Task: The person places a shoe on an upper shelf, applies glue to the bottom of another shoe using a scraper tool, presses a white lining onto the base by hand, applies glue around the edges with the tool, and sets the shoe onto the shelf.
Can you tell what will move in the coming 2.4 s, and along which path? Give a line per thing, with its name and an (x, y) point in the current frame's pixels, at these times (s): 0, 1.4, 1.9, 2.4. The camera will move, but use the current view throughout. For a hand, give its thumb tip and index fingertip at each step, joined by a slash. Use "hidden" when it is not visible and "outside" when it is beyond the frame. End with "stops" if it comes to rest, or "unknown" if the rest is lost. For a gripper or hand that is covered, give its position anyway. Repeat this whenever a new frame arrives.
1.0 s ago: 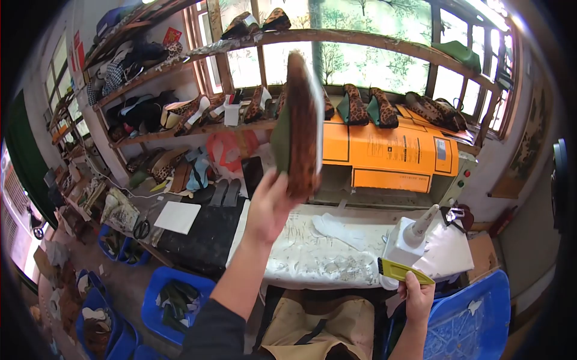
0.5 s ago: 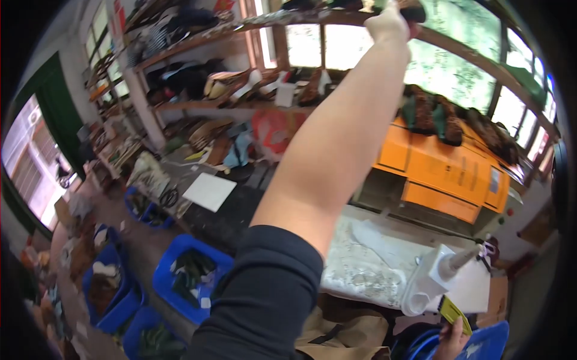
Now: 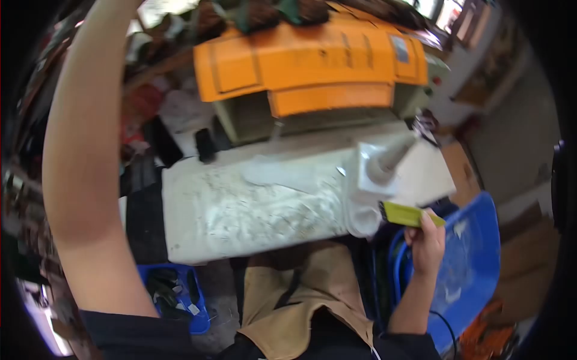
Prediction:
yellow-green glue scraper brush: (410, 215) (393, 219) stops
right hand: (426, 212)/(416, 214) (404, 220)/(399, 225) (386, 230)/(384, 225) (368, 227)/(384, 210)

